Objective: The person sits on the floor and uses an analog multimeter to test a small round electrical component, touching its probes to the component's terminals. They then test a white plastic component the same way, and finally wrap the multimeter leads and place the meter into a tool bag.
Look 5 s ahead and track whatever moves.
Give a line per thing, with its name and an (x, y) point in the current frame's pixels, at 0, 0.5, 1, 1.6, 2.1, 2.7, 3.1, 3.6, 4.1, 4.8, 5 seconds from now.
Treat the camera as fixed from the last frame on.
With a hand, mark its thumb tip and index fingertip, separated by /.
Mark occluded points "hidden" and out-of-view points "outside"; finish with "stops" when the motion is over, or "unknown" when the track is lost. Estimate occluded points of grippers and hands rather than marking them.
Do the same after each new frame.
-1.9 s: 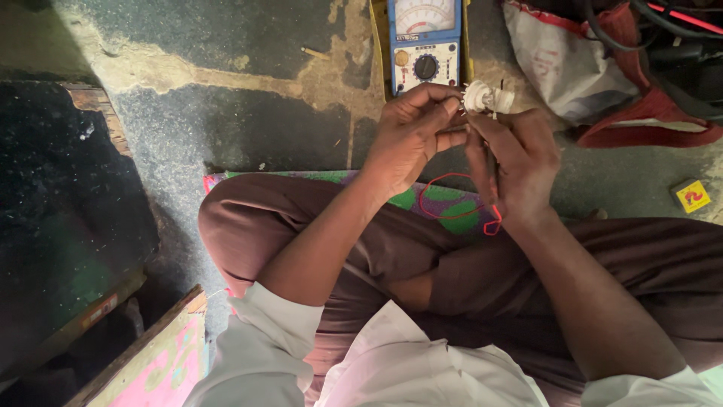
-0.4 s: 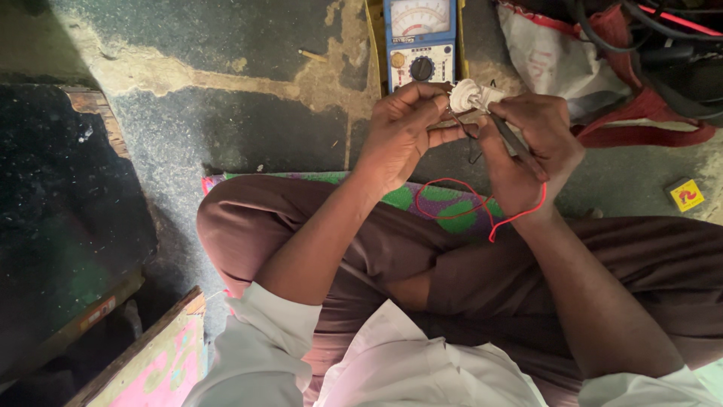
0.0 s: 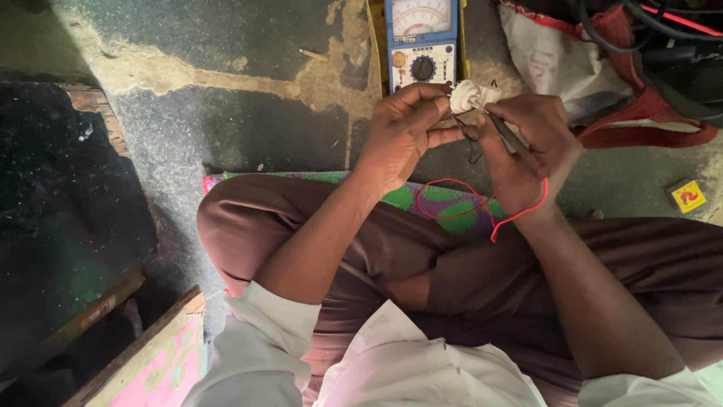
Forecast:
test probe with red lead: (516, 144) (517, 143) (513, 156) (503, 154) (500, 177) (486, 174) (484, 175) (496, 180) (506, 174) (518, 162) (517, 161)
left hand: (442, 100)/(454, 98) (439, 97)/(453, 95) (442, 98)/(454, 96) (446, 103)/(458, 99) (445, 99)/(457, 94) (458, 110)/(458, 102) (464, 113)/(459, 110) (452, 99)/(461, 88) (458, 101)/(469, 92) (456, 99)/(473, 87) (453, 98)/(472, 86)
right hand: (482, 122)/(493, 113) (484, 121)/(490, 113) (476, 130)/(489, 116) (467, 132)/(476, 112) (468, 129)/(480, 117) (461, 139)/(469, 122) (455, 145)/(465, 125) (471, 138)/(476, 126) (483, 127)/(486, 115) (496, 118)/(498, 107) (495, 117)/(498, 109)

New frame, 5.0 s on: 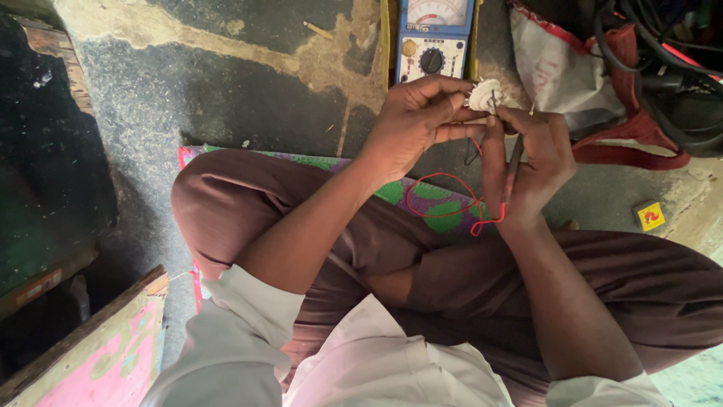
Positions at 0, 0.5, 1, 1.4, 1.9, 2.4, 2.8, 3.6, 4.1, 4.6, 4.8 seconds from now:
white round rotary switch: (487, 96) (494, 100) (494, 101) (481, 96) (480, 95) (480, 95) (475, 96) (479, 104) (476, 115) stops
test probe with red lead: (514, 167) (499, 177) (491, 176) (519, 163) (523, 153) (522, 149) (516, 143) (527, 150) (517, 149) (526, 144) (524, 144)
left hand: (457, 97)/(475, 88) (461, 104)/(475, 97) (462, 102)/(472, 97) (454, 93)/(463, 90) (452, 91)/(463, 91) (452, 91)/(463, 90) (452, 96)/(460, 94) (457, 103)/(467, 101) (465, 111)/(474, 111) stops
right hand: (498, 121)/(503, 114) (479, 130)/(487, 116) (473, 130)/(480, 118) (507, 128)/(525, 113) (492, 124)/(502, 115) (488, 123)/(501, 107) (478, 123)/(496, 112) (489, 121)/(500, 114) (477, 125)/(489, 110) (486, 119)/(498, 108) (483, 121)/(495, 108)

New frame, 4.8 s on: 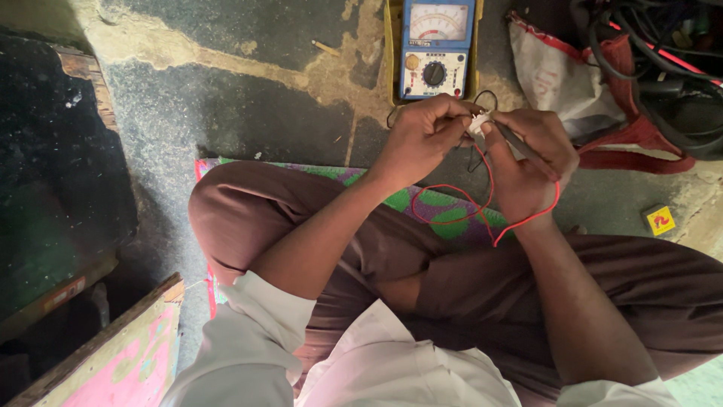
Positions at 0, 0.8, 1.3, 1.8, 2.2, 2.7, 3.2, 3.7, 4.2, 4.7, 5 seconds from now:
blue analog multimeter in yellow case: (436, 50) (436, 50) (436, 50) (436, 50) (436, 50) (436, 50) (436, 50) (436, 50) (436, 45) (442, 39) (446, 37)
white round rotary switch: (478, 124) (481, 126) (479, 126) (482, 124) (480, 127) (483, 125) (479, 107) (506, 96) (707, 58) hidden hidden
test probe with red lead: (526, 150) (538, 144) (539, 144) (547, 142) (544, 141) (547, 141) (530, 149) (541, 147) outside (514, 182) (479, 162)
test probe with black lead: hidden hidden hidden hidden hidden hidden (456, 122) (462, 100) hidden hidden hidden
left hand: (466, 119)/(475, 119) (466, 118)/(475, 116) (466, 118)/(475, 116) (463, 117)/(473, 117) (464, 118)/(472, 119) (463, 117)/(473, 117) (451, 99)/(462, 100) (457, 99)/(465, 80) (425, 64)/(398, 48) (420, 60)/(393, 54) (407, 54)/(404, 48)
right hand: (486, 129)/(497, 116) (493, 126)/(504, 113) (493, 125)/(504, 112) (500, 124)/(511, 113) (494, 125)/(505, 114) (498, 122)/(508, 113) (489, 129)/(509, 102) (514, 116)/(525, 96) (720, 67)/outside (516, 166)/(507, 143) (469, 133)/(523, 69)

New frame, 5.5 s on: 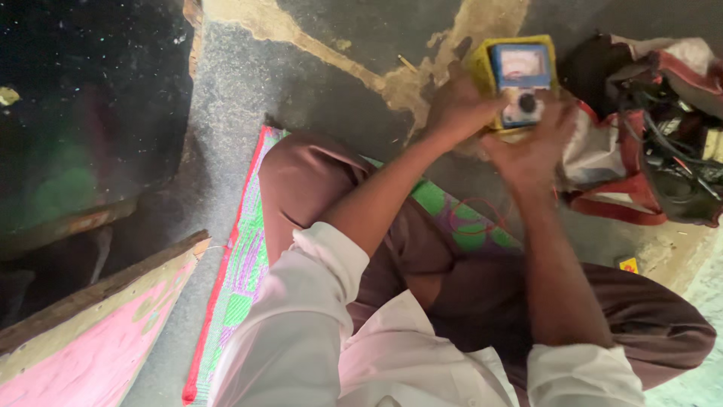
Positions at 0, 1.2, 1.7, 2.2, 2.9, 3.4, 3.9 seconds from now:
blue analog multimeter in yellow case: (521, 86) (499, 159) (478, 54) (526, 98) (554, 250) (709, 211) (653, 111)
test probe with red lead: hidden (618, 59) (516, 172) hidden hidden hidden hidden
left hand: (509, 97)/(460, 67) (445, 128)/(487, 71) (450, 83)/outside (477, 115)/(486, 49) (563, 181)/(569, 180) (688, 95)/(681, 85) (703, 84)/(687, 77)
right hand: (479, 130)/(541, 86) (589, 77)/(590, 73) (490, 241)/(495, 190) (470, 191)/(476, 170) (554, 276)/(598, 204) outside (666, 88)/(684, 131)

